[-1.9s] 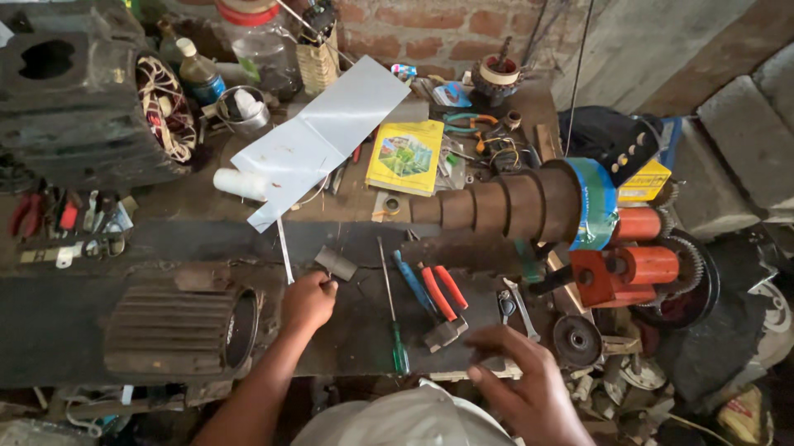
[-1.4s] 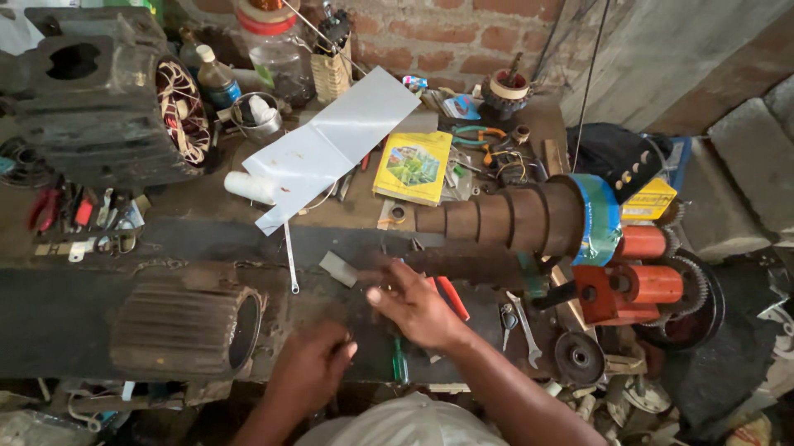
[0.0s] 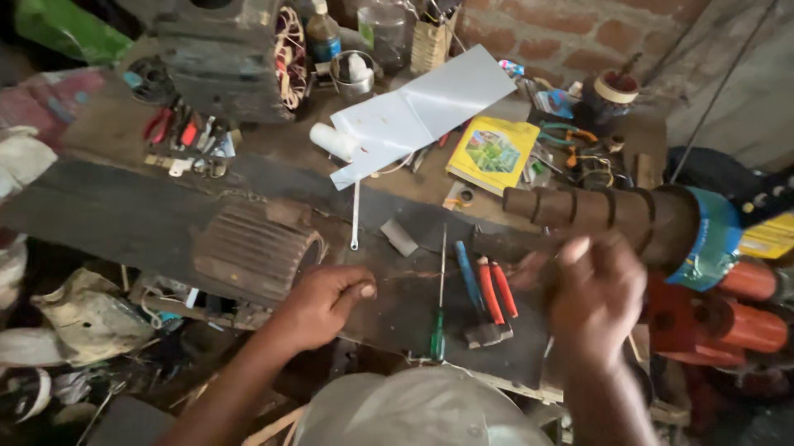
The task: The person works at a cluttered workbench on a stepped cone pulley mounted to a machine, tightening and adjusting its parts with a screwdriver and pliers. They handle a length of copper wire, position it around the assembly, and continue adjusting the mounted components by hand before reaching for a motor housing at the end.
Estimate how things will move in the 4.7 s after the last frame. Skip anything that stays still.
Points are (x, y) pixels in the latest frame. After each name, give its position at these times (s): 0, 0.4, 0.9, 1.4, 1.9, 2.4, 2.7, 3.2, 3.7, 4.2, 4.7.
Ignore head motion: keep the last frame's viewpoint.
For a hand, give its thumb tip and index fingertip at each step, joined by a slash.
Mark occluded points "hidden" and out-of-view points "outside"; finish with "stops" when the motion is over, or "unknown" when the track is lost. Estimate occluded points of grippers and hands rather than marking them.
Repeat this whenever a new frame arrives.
thin copper wire: (453, 271) (482, 273) (498, 283) (488, 267) (336, 195) (363, 193) (364, 194) (378, 199) (383, 207) (386, 210) (383, 226)
left hand: (370, 289)/(367, 291) (361, 303)/(389, 276) (374, 329)/(383, 315) (352, 324)/(367, 340) (330, 210)/(344, 215) (367, 216)/(383, 219) (376, 219)/(391, 221) (391, 232)/(403, 237) (410, 251)/(423, 254) (412, 254)/(424, 262) (413, 256)/(421, 264)
right hand: (570, 260)/(550, 250) (626, 215)/(608, 217) (657, 216)/(631, 225) (653, 184)/(631, 198) (461, 312)/(455, 279) (452, 286)/(423, 286) (427, 316)/(416, 305) (463, 299)/(458, 283) (466, 307)/(461, 296) (484, 324)/(492, 319) (474, 312)/(483, 285)

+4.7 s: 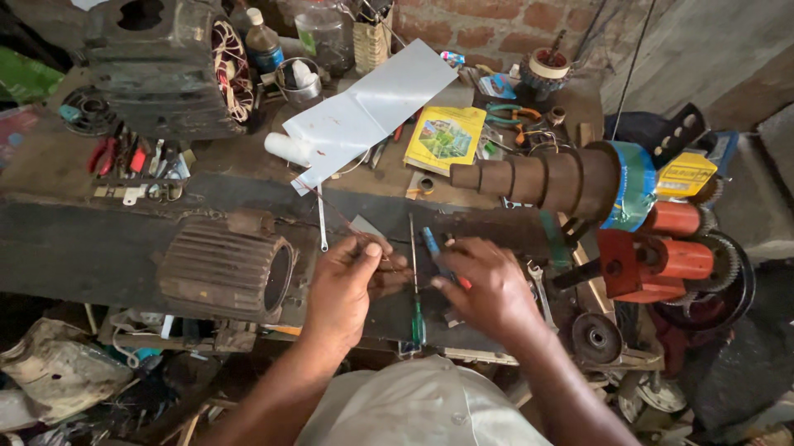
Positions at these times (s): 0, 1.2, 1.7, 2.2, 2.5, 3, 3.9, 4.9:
thin copper wire: (341, 218) (332, 212) (331, 214) (338, 220) (339, 221) (344, 219) (348, 212) (392, 182)
left hand: (375, 243)/(384, 250) (367, 235)/(380, 240) (370, 239)/(377, 240) (356, 235)/(365, 236) (360, 238)/(369, 240) (368, 239)/(378, 244) (382, 238)/(391, 238) (397, 247)/(404, 252)
right hand: (439, 286)/(443, 259) (413, 302)/(428, 304) (416, 305)/(419, 292) (429, 303)/(420, 292) (426, 310)/(416, 303) (437, 311)/(433, 308) (425, 301)/(436, 291) (428, 306)/(434, 317)

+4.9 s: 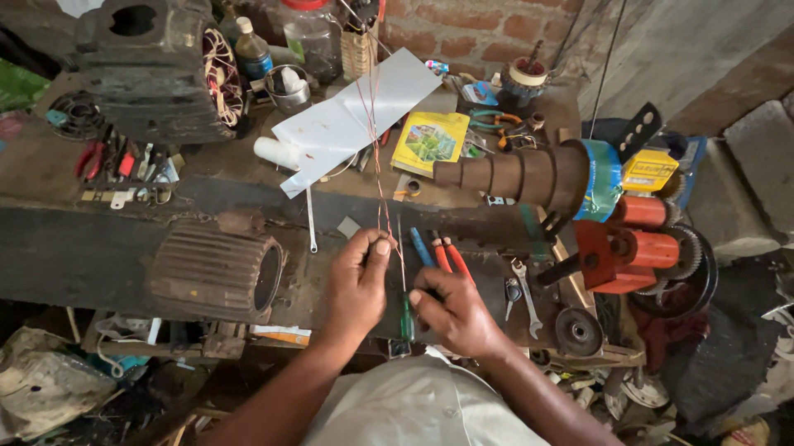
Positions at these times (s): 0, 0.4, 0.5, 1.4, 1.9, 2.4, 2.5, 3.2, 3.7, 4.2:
thin copper wire: (378, 180) (361, 176) (363, 174) (412, 224) (485, 158) (501, 147) (505, 146) (495, 157) (401, 174) (322, 188)
left hand: (384, 241)/(391, 246) (367, 226)/(374, 232) (371, 223)/(377, 232) (398, 259)/(403, 259) (408, 284)/(410, 293) (411, 288)/(412, 296) (411, 288)/(412, 296) (413, 286)/(415, 297) (379, 305)/(384, 310) (317, 252)/(327, 259)
right hand: (415, 298)/(421, 309) (423, 318)/(435, 332) (427, 319)/(439, 332) (420, 275)/(423, 283) (494, 164)/(474, 152) (495, 161)/(484, 164) (496, 162)/(486, 165) (475, 187)/(460, 186) (762, 65)/(727, 72) (705, 165)/(692, 167)

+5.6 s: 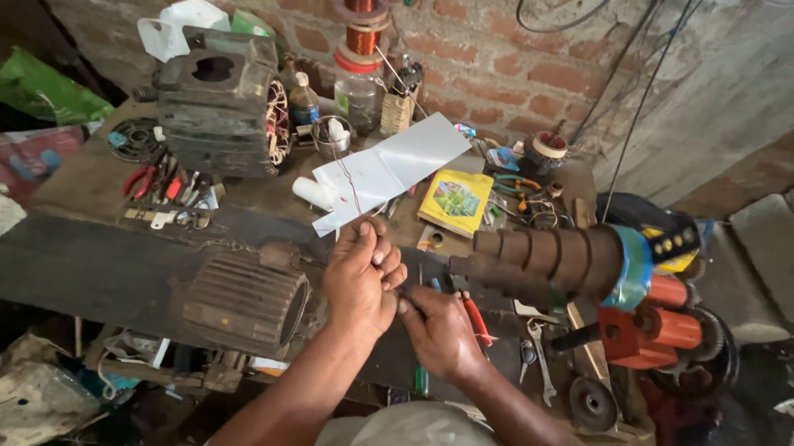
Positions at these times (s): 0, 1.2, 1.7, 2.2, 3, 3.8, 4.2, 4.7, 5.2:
thin copper wire: (357, 204) (365, 257) (371, 271) (388, 285) (493, 303) (543, 256) (556, 251) (543, 251) (537, 257)
left hand: (363, 222)/(375, 233) (268, 140)/(300, 152) (237, 117)/(266, 126) (277, 165)/(314, 158) (376, 207)/(395, 195) (482, 289)/(496, 268) (481, 288)/(482, 286) (488, 301)/(484, 307) (485, 307)/(493, 307)
right hand: (402, 304)/(409, 306) (448, 363)/(463, 368) (458, 365)/(470, 369) (497, 344)/(490, 333) (618, 306)/(615, 297) (486, 284)/(493, 277) (500, 282)/(499, 276) (490, 297)/(495, 294) (495, 302)/(495, 289)

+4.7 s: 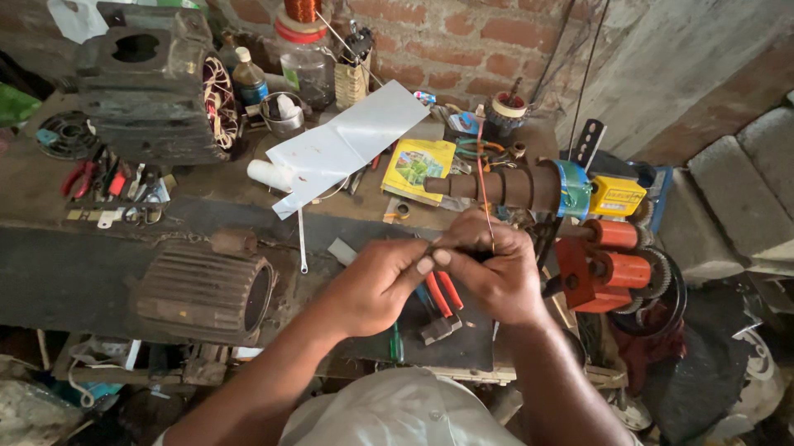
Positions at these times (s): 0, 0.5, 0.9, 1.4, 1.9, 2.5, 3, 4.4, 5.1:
thin copper wire: (486, 204) (481, 211) (386, 228) (381, 257) (360, 231) (331, 231) (324, 234) (336, 228) (408, 235)
left hand: (436, 261)/(434, 268) (433, 267)/(443, 267) (358, 190)/(377, 191) (359, 186)/(380, 190) (289, 95)/(307, 105) (175, 65)/(174, 92) (103, 57)/(117, 92) (108, 61)/(129, 70) (177, 151)/(192, 154)
right hand: (438, 256)/(443, 253) (442, 261)/(442, 248) (416, 284)/(421, 290) (399, 297)/(413, 304) (375, 259)/(361, 271) (389, 282)/(358, 286) (395, 284)/(366, 287) (430, 301)/(423, 274) (554, 311)/(543, 303)

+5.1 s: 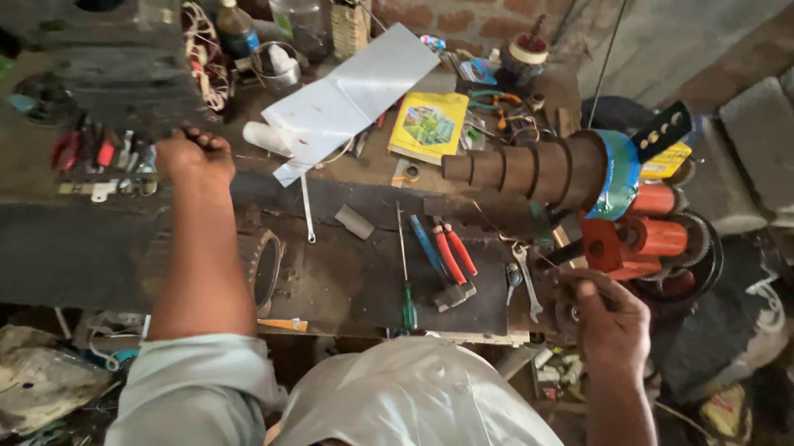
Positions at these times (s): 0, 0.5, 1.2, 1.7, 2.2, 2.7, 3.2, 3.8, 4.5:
thin copper wire: (422, 204) (474, 234) (502, 279) (538, 314) (480, 286) (425, 260) (473, 212) (474, 180) (473, 183)
left hand: (164, 116)/(180, 119) (273, 130)/(281, 134) (223, 168)/(204, 146) unknown
right hand: (578, 283)/(567, 274) (606, 350)/(594, 337) (593, 335)/(584, 319) (588, 340)/(578, 326) (569, 346)/(556, 337) (508, 332)/(505, 324) (500, 299)/(499, 290) (471, 194)/(462, 199) (458, 200)/(452, 202)

